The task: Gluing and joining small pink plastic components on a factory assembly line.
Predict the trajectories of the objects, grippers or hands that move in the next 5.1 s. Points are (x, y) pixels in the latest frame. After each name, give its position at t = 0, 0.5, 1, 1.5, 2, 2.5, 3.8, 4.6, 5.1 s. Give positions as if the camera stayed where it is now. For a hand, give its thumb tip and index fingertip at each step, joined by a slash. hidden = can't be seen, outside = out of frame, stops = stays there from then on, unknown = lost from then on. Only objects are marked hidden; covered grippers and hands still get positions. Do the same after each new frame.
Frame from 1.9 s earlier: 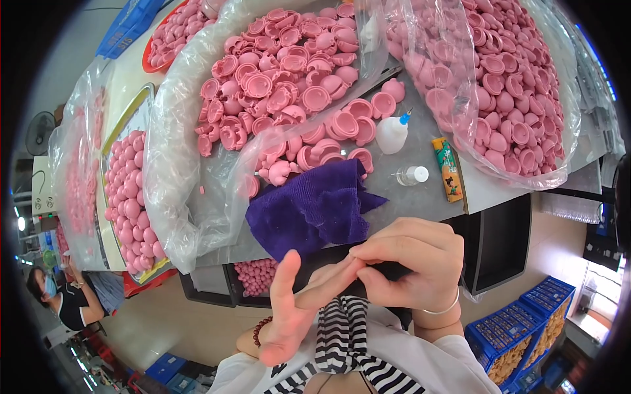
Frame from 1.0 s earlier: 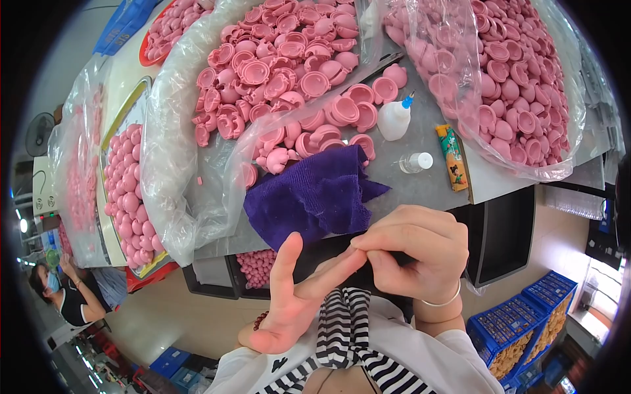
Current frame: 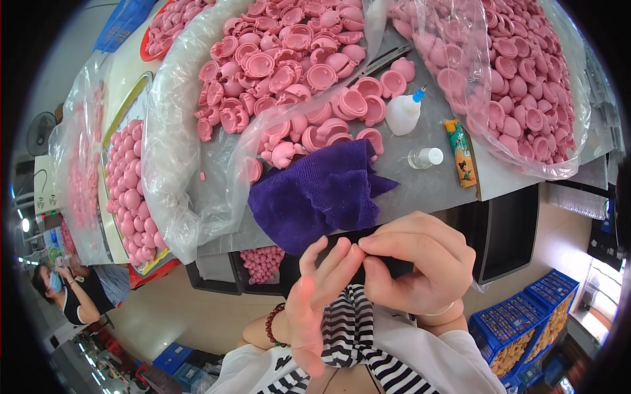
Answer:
left hand: (307, 377)/(289, 270) (316, 380)/(297, 277) (230, 328)/(284, 230) (291, 365)/(280, 276) (314, 355)/(284, 286) (319, 362)/(283, 293) (322, 365)/(275, 294) (328, 388)/(307, 271) (314, 366)/(262, 295)
right hand: (369, 251)/(372, 241) (376, 245)/(379, 241) (361, 269)/(363, 260) (316, 289)/(338, 290) (312, 293)/(329, 301) (308, 294)/(327, 302) (310, 305)/(327, 312) (312, 305)/(326, 307) (311, 299)/(331, 308)

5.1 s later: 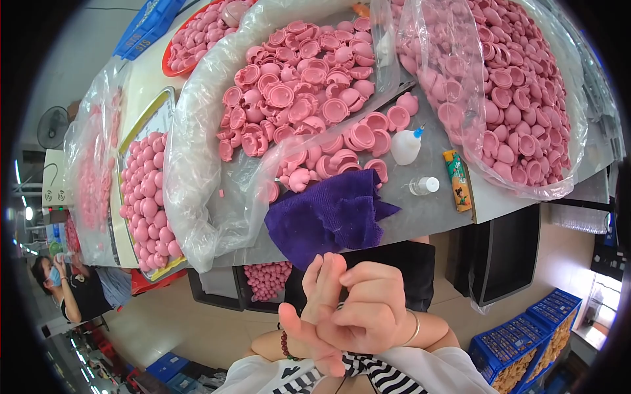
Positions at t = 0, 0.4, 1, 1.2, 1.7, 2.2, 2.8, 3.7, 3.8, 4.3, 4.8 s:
left hand: (320, 371)/(277, 302) (326, 378)/(288, 300) (262, 379)/(252, 265) (242, 350)/(269, 249) (327, 385)/(309, 316) (342, 387)/(348, 299) (340, 374)/(333, 296) (362, 364)/(363, 282) (358, 369)/(361, 289) (358, 268)/(358, 243) (426, 202)/(417, 181)
right hand: (322, 307)/(341, 314) (322, 312)/(338, 320) (337, 317)/(317, 302) (346, 310)/(331, 303) (332, 313)/(351, 308) (314, 313)/(351, 321) (330, 299)/(349, 313) (371, 275)/(366, 283) (390, 287)/(366, 287) (451, 219)/(463, 192) (445, 199)/(442, 179)

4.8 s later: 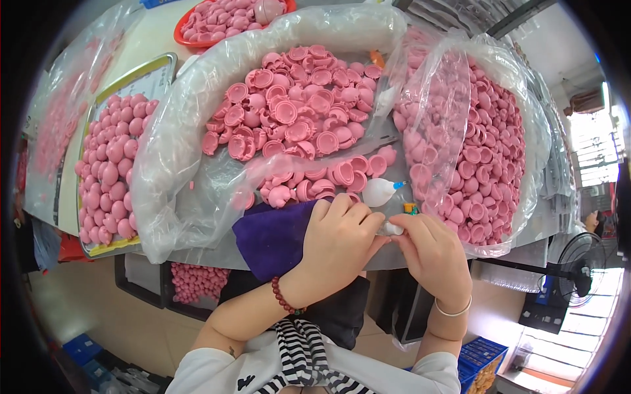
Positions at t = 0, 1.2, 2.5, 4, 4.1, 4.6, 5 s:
purple cloth: (276, 236) (276, 236) (276, 236) (276, 236) (303, 238) (319, 250) (151, 11)
small clear bottle with white cap: (388, 228) (395, 232) (162, 114) hidden hidden hidden hidden
left hand: (379, 240)/(377, 221) (389, 238)/(381, 220) (194, 138)/(192, 122) (244, 212)/(251, 183) (280, 247)/(284, 202) (270, 244)/(285, 232) (128, 16)/(131, 12)
right hand: (399, 241)/(401, 225) (393, 234)/(404, 225) (388, 270)/(390, 260) (356, 256)/(361, 253) (356, 257)/(360, 255) (365, 256)/(368, 260) (370, 254)/(371, 259)

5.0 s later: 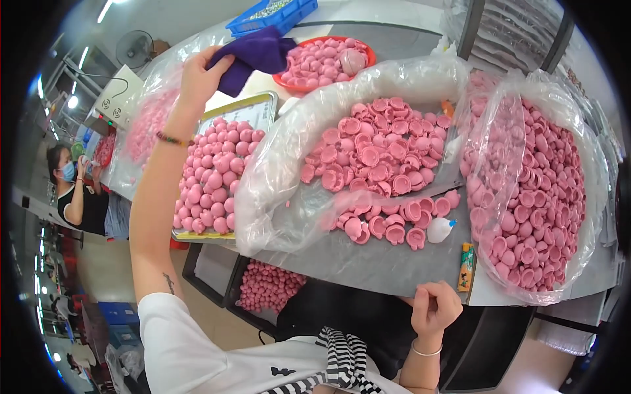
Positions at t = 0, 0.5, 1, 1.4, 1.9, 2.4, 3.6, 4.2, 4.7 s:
purple cloth: (251, 56) (248, 73) (242, 77) stops
white glue bottle with blue nozzle: (440, 230) (440, 230) (440, 230) (443, 230) (456, 282) (438, 291) (479, 315) (488, 321) (501, 336)
pink plastic half shell: hidden hidden hidden hidden hidden hidden (459, 300) (470, 307) (485, 323)
left hand: (231, 58)/(233, 54) (261, 91)/(262, 89) (274, 85)/(285, 89) (343, 276)/(350, 268) (328, 192)/(331, 178) (326, 221)/(340, 203) (349, 308)/(358, 293) (358, 339)/(376, 343) (388, 312)/(407, 303)
right hand: (424, 285)/(424, 290) (424, 283)/(424, 288) (435, 283)/(441, 278) (436, 237)/(450, 223) (445, 282)/(452, 258) (446, 294)/(436, 268) (497, 325)/(484, 296) (507, 328)/(495, 300) (516, 347)/(509, 318)

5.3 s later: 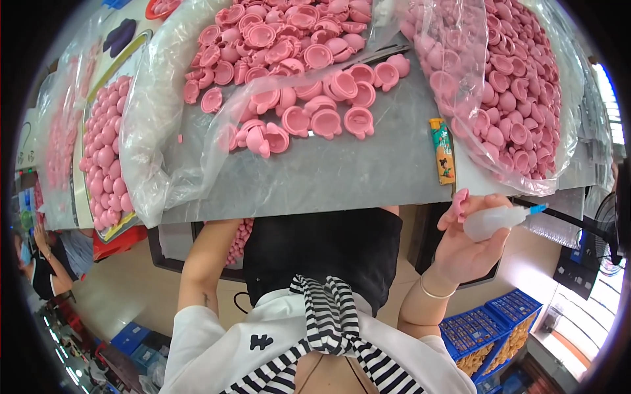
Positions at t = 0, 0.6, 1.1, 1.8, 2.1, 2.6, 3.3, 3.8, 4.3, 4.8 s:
white glue bottle with blue nozzle: (493, 222) (413, 222) (450, 228) (425, 244) (433, 242) (433, 240) (425, 242) (399, 95) stops
pink plastic half shell: (459, 205) (348, 222) (342, 207) (348, 209) (349, 210) (345, 210) (331, 200) (301, 198) (309, 194) (324, 195)
pink plastic half shell: hidden hidden hidden hidden hidden hidden hidden hidden (510, 150) (365, 172)
left hand: (303, 193)/(310, 170) (359, 257)/(354, 194) (326, 231)/(337, 176) (334, 236)/(339, 179) (335, 237)/(338, 180) (332, 237)/(336, 182) (321, 227)/(316, 173) (296, 225)/(283, 175) (302, 214)/(296, 164) (318, 219)/(311, 170)
right hand: (513, 233)/(490, 195) (428, 245)/(398, 196) (445, 276)/(439, 198) (422, 319)/(406, 216) (437, 322)/(422, 211) (437, 309)/(419, 208) (431, 309)/(410, 221) (406, 126)/(438, 100) (507, 158)/(521, 140) (375, 190)/(375, 160)

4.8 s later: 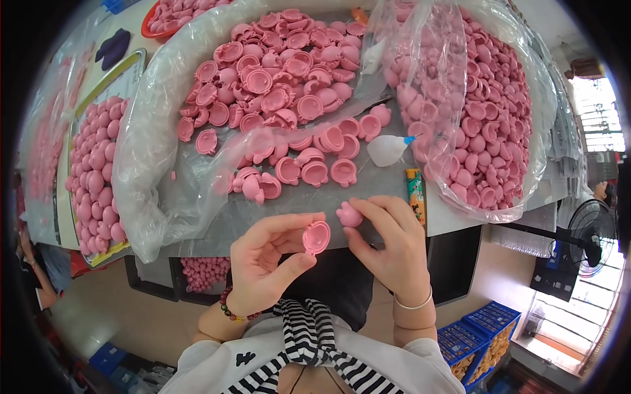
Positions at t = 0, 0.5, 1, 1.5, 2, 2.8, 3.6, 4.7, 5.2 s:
white glue bottle with blue nozzle: (387, 150) (387, 150) (387, 150) (387, 150) (391, 198) (406, 234) (402, 234) (378, 239) (424, 228)
pink plastic half shell: (317, 237) (336, 251) (339, 250) (299, 272) (298, 281) (313, 208) stops
pink plastic half shell: (350, 214) (346, 249) (343, 247) (300, 270) (299, 279) (313, 206) stops
small heap of pink half shells: (306, 157) (306, 157) (306, 157) (306, 157) (306, 157) (306, 157) (311, 160) (318, 169) (348, 154)
left hand: (312, 258)/(306, 216) (327, 263)/(330, 230) (342, 271)/(337, 219) (277, 273)/(334, 246) (265, 308)/(305, 259) (254, 205)/(247, 171) (309, 229)/(325, 211) (320, 219)/(291, 154) (373, 204)/(378, 156)
right hand: (359, 229)/(360, 205) (346, 252)/(347, 233) (343, 255)/(343, 246) (390, 173)/(417, 155) (385, 198)/(394, 183) (414, 237)/(415, 201) (412, 243)/(417, 196) (378, 252)/(367, 207) (430, 235)/(421, 196)

